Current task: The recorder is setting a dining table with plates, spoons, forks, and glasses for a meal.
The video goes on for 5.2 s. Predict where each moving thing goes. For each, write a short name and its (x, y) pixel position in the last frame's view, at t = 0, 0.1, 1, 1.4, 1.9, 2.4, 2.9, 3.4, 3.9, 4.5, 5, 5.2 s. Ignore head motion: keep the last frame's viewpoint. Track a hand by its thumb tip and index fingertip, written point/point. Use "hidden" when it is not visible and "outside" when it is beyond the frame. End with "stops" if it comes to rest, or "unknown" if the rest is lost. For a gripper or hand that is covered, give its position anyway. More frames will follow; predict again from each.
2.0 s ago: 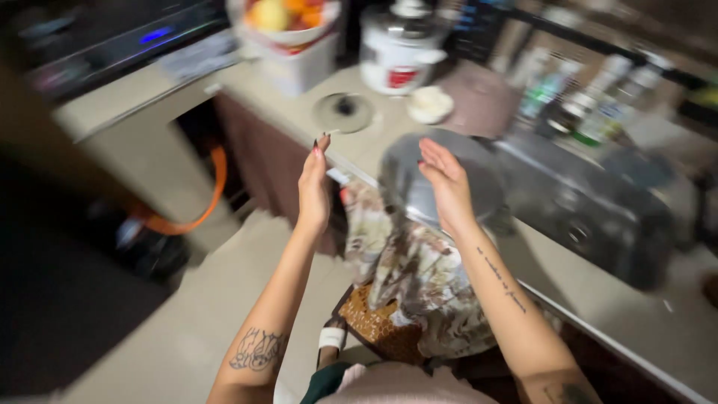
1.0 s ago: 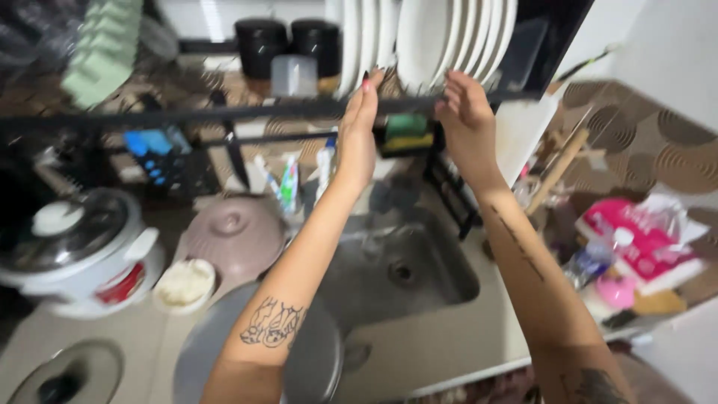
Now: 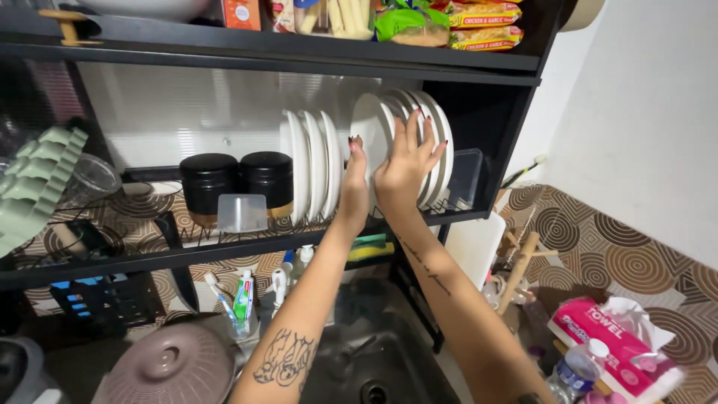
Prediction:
white dinner plate: (370, 140) (370, 140) (487, 334) outside hidden hidden hidden hidden hidden hidden hidden hidden
left hand: (351, 146)/(358, 136) (351, 147)/(361, 137) (375, 263)/(425, 267) outside unknown
right hand: (393, 154)/(400, 120) (396, 157)/(399, 120) (576, 351)/(595, 317) outside unknown

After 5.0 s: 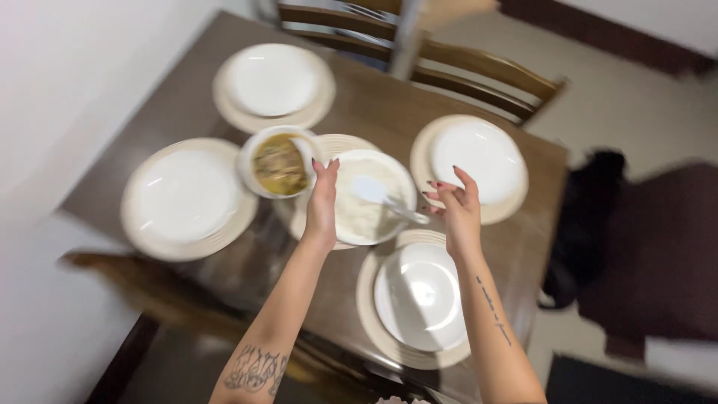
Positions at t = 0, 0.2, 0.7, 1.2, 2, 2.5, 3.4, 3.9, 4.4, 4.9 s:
left hand: (316, 167)/(336, 161) (176, 237)/(212, 212) outside outside outside unknown
right hand: (446, 190)/(458, 169) (359, 201)/(365, 179) outside outside unknown

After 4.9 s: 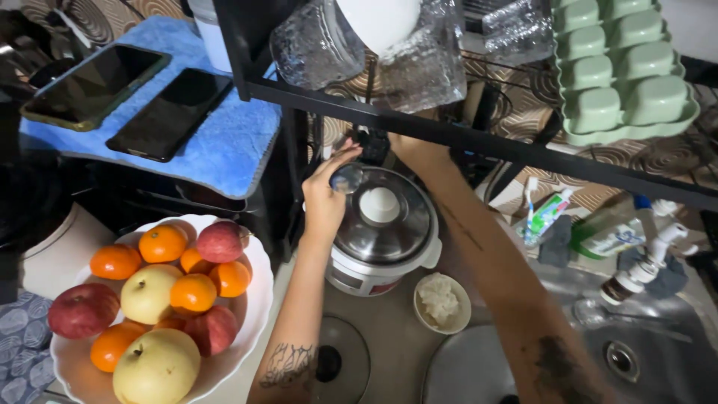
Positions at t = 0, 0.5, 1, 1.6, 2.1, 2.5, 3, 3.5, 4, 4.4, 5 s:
metal spoon: (346, 180) (352, 185) (345, 200) (351, 178) (365, 225) (343, 194) (349, 185) (332, 164) (374, 188) (391, 234) outside
left hand: (346, 173)/(356, 149) (343, 176)/(354, 139) (341, 193)/(347, 167) (340, 169)/(349, 150) (365, 188)/(373, 164) (341, 186)/(340, 171) (330, 185)/(338, 163) (329, 176)/(327, 158) (376, 207)/(372, 198) (389, 243)/(401, 256) outside
right hand: (388, 121)/(392, 114) (385, 137)/(387, 126) (405, 164)/(387, 139) (415, 116)/(417, 110) (406, 196)/(391, 186) (404, 153)/(397, 133) (420, 117)/(426, 108) (449, 142)/(447, 136) (440, 199)/(439, 182) (415, 210)/(420, 184) (574, 402)/(528, 392)

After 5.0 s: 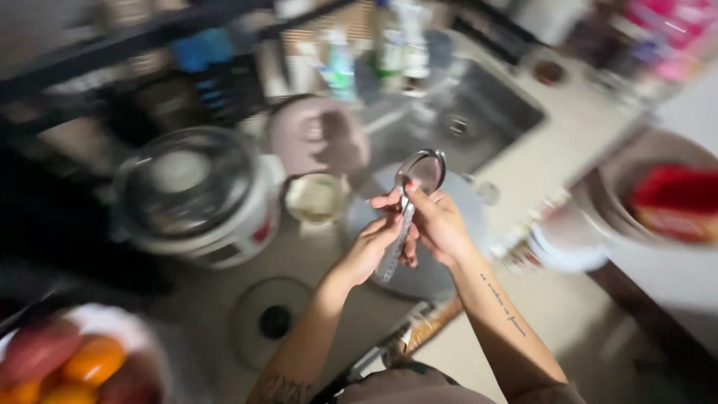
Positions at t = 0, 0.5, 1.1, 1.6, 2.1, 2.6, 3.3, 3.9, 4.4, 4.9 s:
metal spoon: (407, 202) (694, 291) outside outside outside outside outside outside outside outside
left hand: (398, 216)/(412, 231) (647, 314)/(643, 330) outside outside outside outside outside outside outside outside
right hand: (417, 183)/(393, 204) outside/(674, 277) outside outside outside outside outside outside outside outside

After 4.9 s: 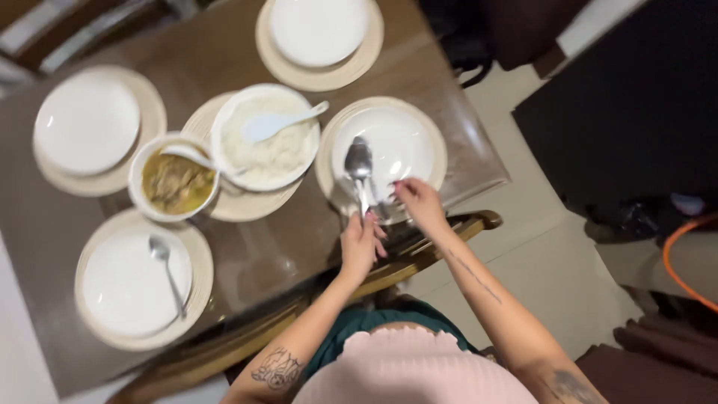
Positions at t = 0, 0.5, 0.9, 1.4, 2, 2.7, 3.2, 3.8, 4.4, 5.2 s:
metal spoon: (360, 183) (571, 155) (635, 90) outside outside outside outside outside (295, 2) outside
metal spoon: hidden hidden hidden outside outside outside outside outside outside (154, 37)
left hand: (366, 213)/(373, 217) (575, 184)/(573, 187) (633, 118)/(637, 122) outside outside outside outside outside outside/(304, 9) outside
right hand: (398, 186)/(394, 186) (579, 175)/(568, 177) (651, 104)/(637, 109) outside outside outside outside outside outside (150, 22)/(155, 30)

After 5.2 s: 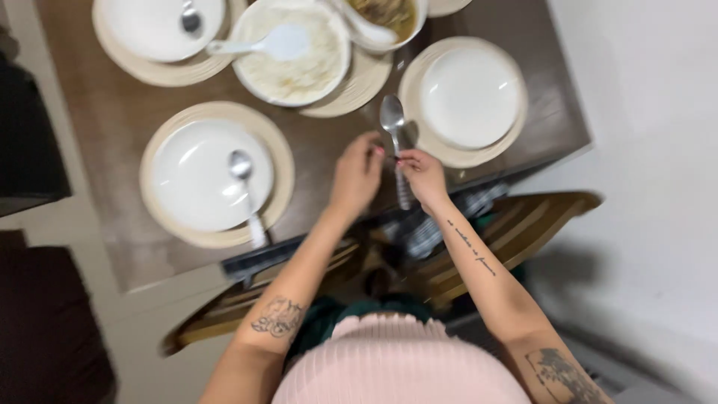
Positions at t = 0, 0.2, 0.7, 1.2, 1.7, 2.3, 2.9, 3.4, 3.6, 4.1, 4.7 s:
metal spoon: (396, 146) (450, 125) (448, 122) (448, 123) (448, 123) (448, 123) (448, 123) (448, 123) hidden hidden hidden
wooden chair with plaid cushion: (510, 233) (510, 233) (510, 233) (498, 239) (475, 230) (471, 227) (467, 219) (467, 219) (467, 219) hidden hidden
wooden chair with plaid cushion: (269, 301) (269, 301) (269, 301) (269, 301) (269, 301) (267, 307) (263, 315) (263, 315) (263, 315) hidden hidden
left hand: (379, 150)/(375, 134) (448, 148)/(447, 132) (480, 203)/(468, 190) (484, 287)/(497, 250) (446, 277)/(444, 250) (398, 284)/(379, 260) (372, 279)/(363, 252) (60, 401)/(70, 384) outside/(0, 388) outside outside
right hand: (399, 163)/(396, 157) (452, 138)/(451, 133) (457, 130)/(455, 127) (484, 225)/(478, 220) (451, 228)/(458, 233) (449, 266)/(441, 247) (367, 288)/(355, 261) outside/(66, 391) outside outside outside

